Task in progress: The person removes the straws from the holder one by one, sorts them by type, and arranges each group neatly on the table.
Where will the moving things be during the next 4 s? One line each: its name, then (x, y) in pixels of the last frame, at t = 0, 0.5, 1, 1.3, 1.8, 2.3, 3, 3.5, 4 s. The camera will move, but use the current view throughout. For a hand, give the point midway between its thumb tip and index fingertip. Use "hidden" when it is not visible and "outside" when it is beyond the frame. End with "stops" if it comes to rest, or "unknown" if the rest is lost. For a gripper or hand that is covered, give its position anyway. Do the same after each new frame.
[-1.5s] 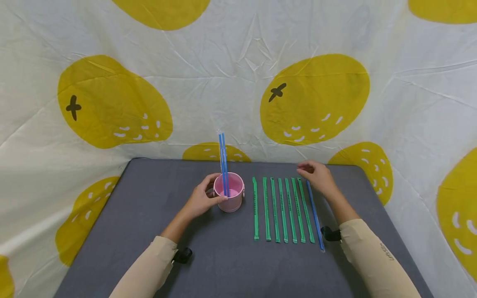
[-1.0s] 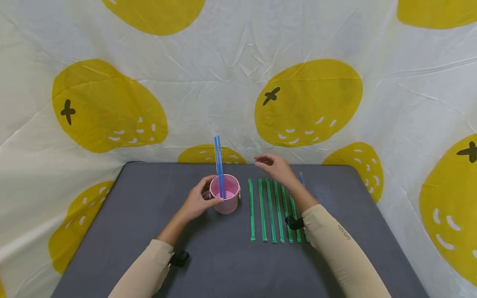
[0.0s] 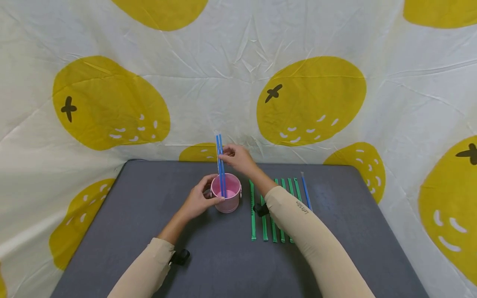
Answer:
blue wrapped straw: (223, 166) (225, 165) (235, 157) (244, 152) (271, 142) (294, 156) (316, 183) (322, 199) (318, 213)
right hand: (223, 155) (226, 153) (236, 144) (246, 135) (276, 128) (300, 139) (322, 161) (323, 179) (322, 190)

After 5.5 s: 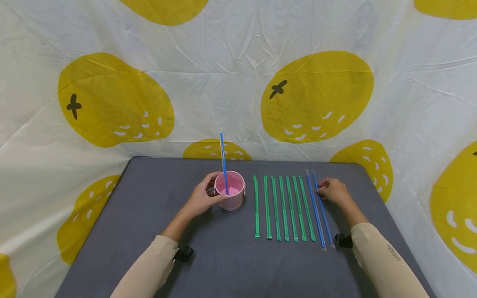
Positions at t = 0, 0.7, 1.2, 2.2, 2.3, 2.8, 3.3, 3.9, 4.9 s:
blue wrapped straw: (224, 163) (224, 163) (224, 163) (224, 163) (224, 163) (224, 163) (224, 164) (230, 163) (269, 138)
right hand: (324, 190) (325, 192) (324, 186) (266, 161) (259, 160) (234, 160) (226, 158) (231, 154) (273, 124)

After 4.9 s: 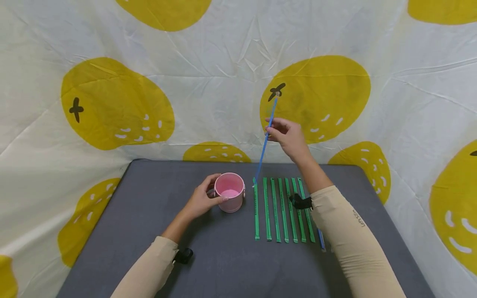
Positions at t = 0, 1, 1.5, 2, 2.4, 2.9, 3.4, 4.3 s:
blue wrapped straw: (267, 138) (322, 172) (332, 192) (332, 206) (329, 208) stops
right hand: (270, 124) (328, 154) (335, 174) (333, 189) (333, 192) stops

